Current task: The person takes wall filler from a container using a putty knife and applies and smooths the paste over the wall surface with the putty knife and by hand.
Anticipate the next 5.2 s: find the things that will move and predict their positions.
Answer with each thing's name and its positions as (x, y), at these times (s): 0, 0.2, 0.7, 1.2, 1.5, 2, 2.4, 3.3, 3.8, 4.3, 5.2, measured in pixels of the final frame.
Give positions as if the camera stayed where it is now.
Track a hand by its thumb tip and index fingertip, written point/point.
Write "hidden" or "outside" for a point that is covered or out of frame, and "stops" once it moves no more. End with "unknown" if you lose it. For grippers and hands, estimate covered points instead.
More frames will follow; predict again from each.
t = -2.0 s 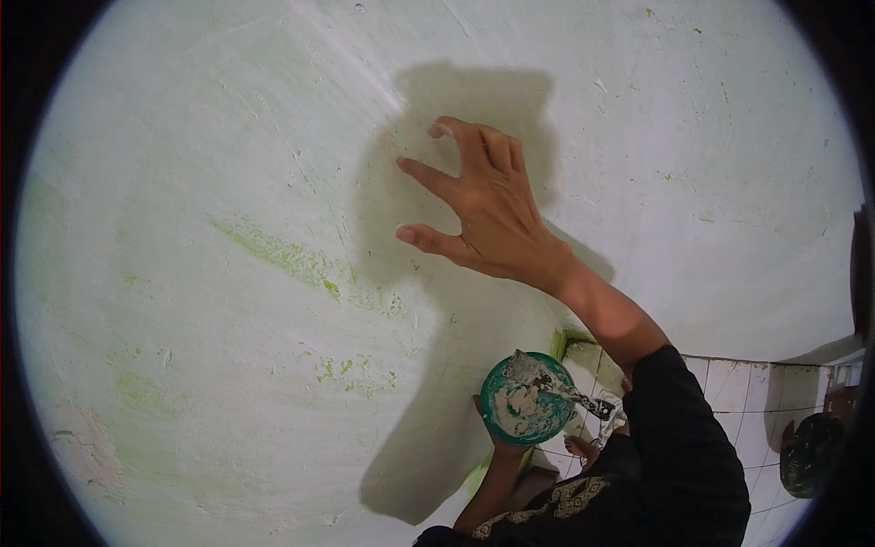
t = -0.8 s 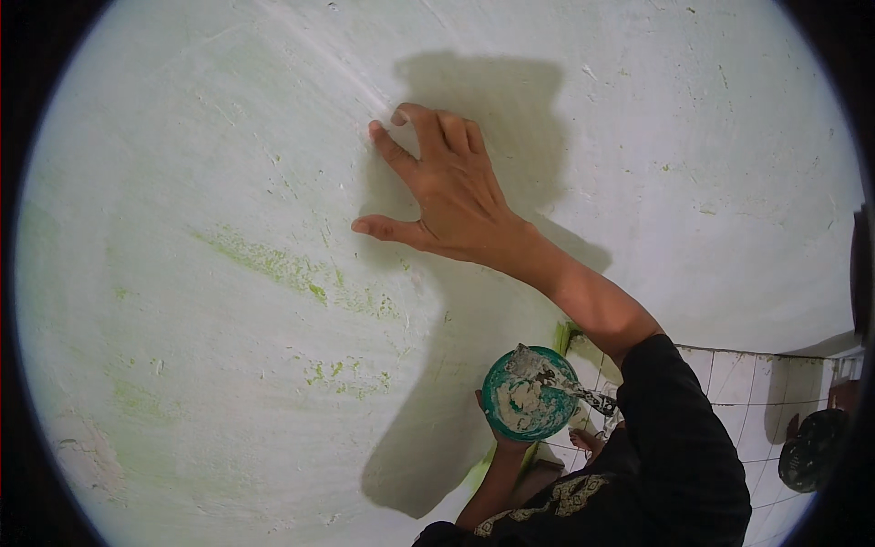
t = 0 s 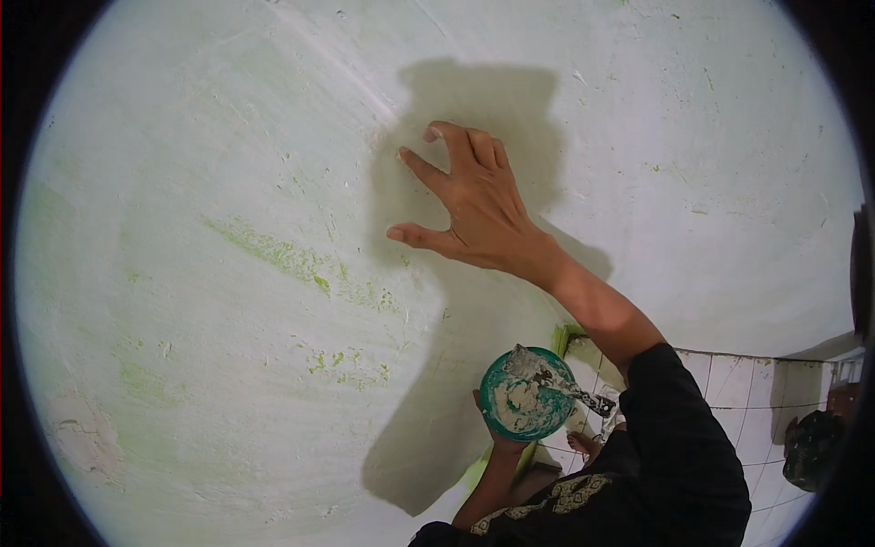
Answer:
right hand: (390, 240)/(412, 147) (384, 240)/(408, 145) (396, 239)/(412, 155) (415, 244)/(427, 162) (411, 249)/(417, 165) (407, 264)/(414, 181) (407, 255)/(415, 174) (417, 265)/(419, 180) (412, 248)/(419, 166) (409, 253)/(422, 166) (408, 255)/(416, 178)

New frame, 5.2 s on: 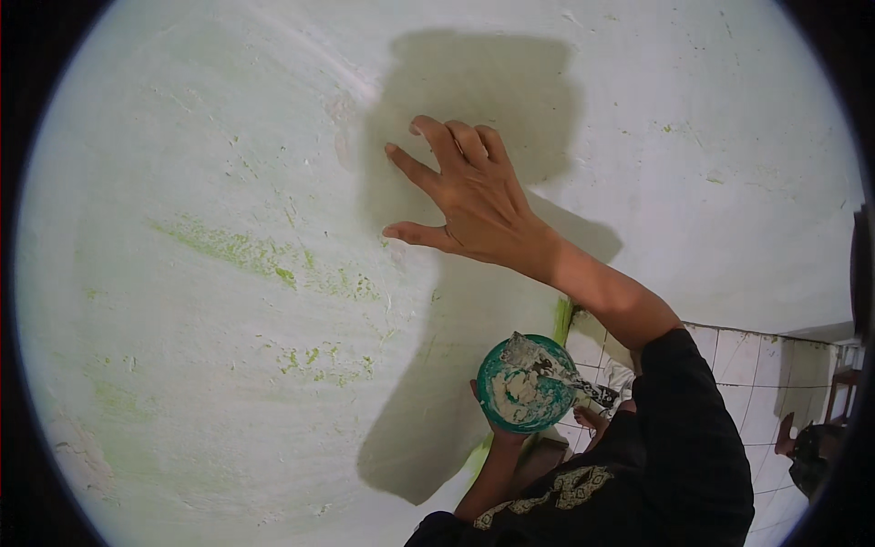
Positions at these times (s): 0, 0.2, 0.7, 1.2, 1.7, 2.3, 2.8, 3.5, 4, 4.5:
right hand: (391, 235)/(396, 150) (389, 229)/(395, 143) (380, 214)/(386, 129) (405, 201)/(406, 130) (399, 201)/(410, 126) (443, 129)/(401, 124) (410, 167)/(400, 124) (403, 172)/(394, 134) (397, 179)/(393, 121) (395, 186)/(391, 130)

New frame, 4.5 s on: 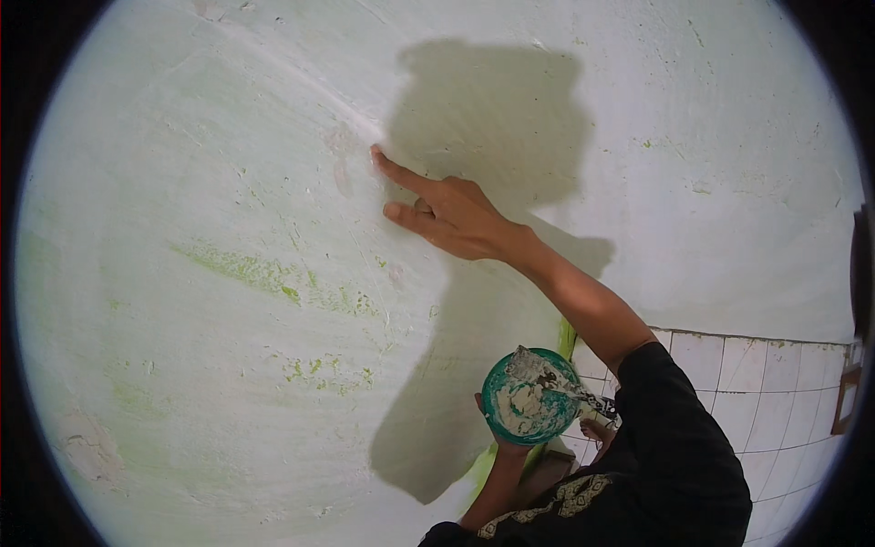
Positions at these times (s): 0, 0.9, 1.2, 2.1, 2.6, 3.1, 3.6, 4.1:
right hand: (387, 208)/(383, 153) (395, 189)/(377, 166) (381, 212)/(382, 152) (375, 232)/(375, 159) (379, 234)/(377, 163) (400, 242)/(402, 162) (412, 237)/(406, 160) (423, 252)/(416, 179)

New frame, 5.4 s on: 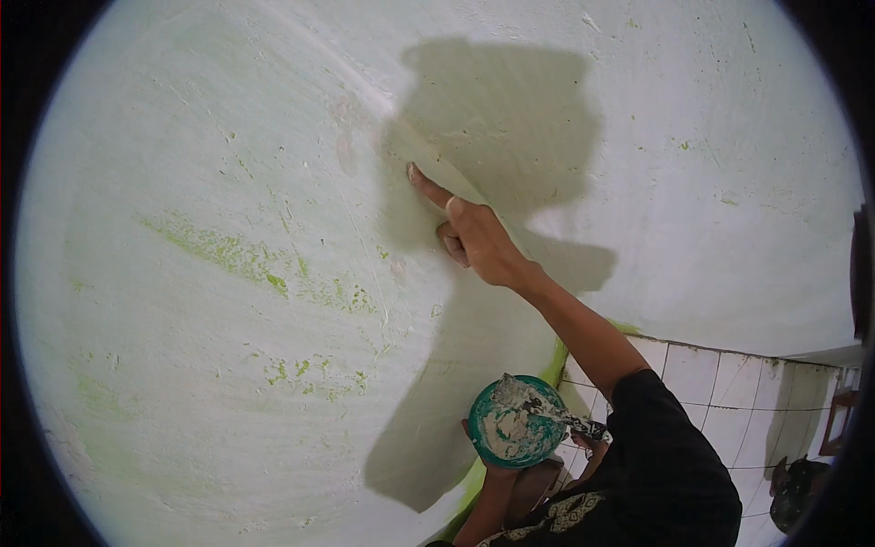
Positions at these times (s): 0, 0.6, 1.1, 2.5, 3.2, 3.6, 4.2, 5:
teal container of wall filler: (517, 421) (518, 415) (524, 414) (526, 401) (517, 400) (519, 384) (513, 389) (510, 401)
putty knife: (551, 412) (552, 406) (556, 404) (551, 387) (553, 390) (521, 390) (528, 395) (537, 397)
left hand: (462, 420)/(497, 396) (464, 416)/(500, 393) (478, 420)/(521, 395) (492, 403)/(518, 371) (469, 405)/(496, 379) (468, 378)/(504, 359) (468, 369)/(503, 364) (464, 387)/(500, 374)
right hand: (450, 196)/(414, 173) (419, 237)/(412, 181) (429, 254)/(430, 169) (508, 26)/outside (585, 255)/(573, 214) (540, 410)/(526, 393) (531, 424)/(527, 419) (536, 281)/(536, 280)

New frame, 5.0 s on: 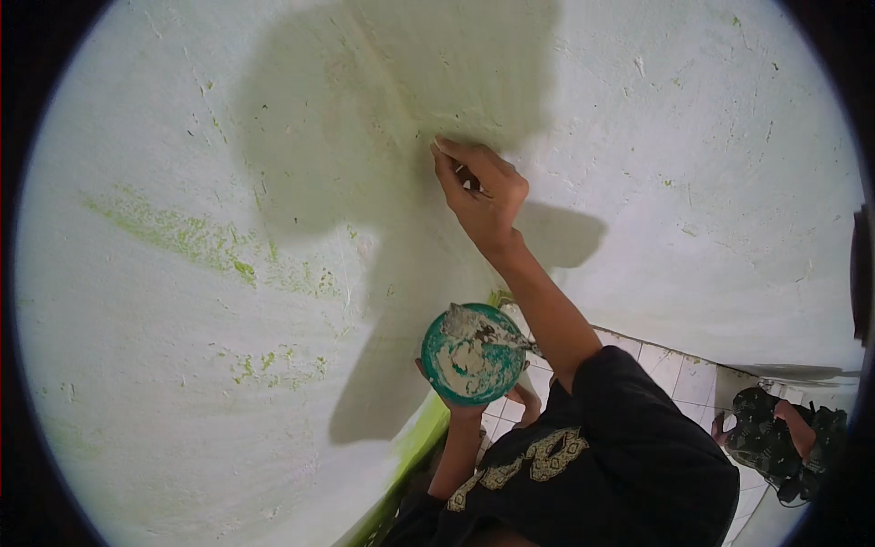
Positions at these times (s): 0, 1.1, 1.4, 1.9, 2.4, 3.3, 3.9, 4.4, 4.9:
putty knife: (496, 334) (506, 350) (507, 350) (509, 350) (508, 349) (509, 348) (511, 351) (513, 353) (507, 344)
right hand: (439, 160)/(439, 151) (455, 176)/(437, 127) (469, 182)/(450, 137) (470, 177)/(447, 126) (458, 174)/(438, 122) (471, 188)/(444, 122) (473, 181)/(447, 111) (471, 197)/(449, 129) (538, 367)/(521, 354)

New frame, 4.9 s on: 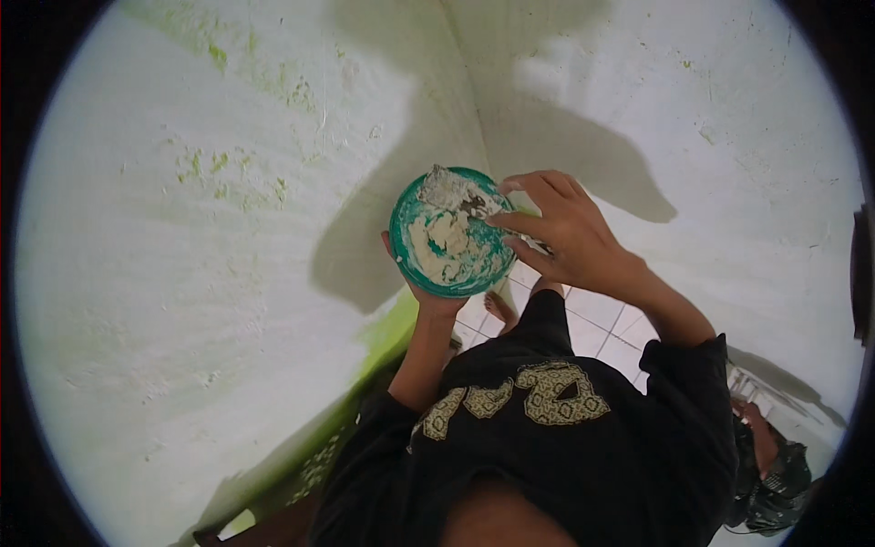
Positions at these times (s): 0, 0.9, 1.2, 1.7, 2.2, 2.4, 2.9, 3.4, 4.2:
teal container of wall filler: (453, 232) (469, 227) (471, 228) (469, 229) (472, 233) (470, 233) (472, 233) (471, 228) (465, 230)
putty knife: (485, 211) (483, 193) (483, 195) (476, 197) (478, 202) stops
left hand: (384, 238)/(429, 200) (398, 228)/(436, 188) (404, 235)/(450, 197) (409, 235)/(445, 199) (412, 242)/(451, 207) (409, 245)/(449, 208) (409, 249)/(445, 209) (407, 241)/(448, 204) (403, 239)/(449, 204)
right hand: (519, 243)/(500, 222) (494, 214)/(477, 202) (493, 217)/(477, 207) (495, 220)/(482, 210) (492, 228)/(486, 215) (493, 230)/(486, 216) (500, 234)/(481, 214) (502, 228)/(505, 213) (501, 226)/(490, 215)

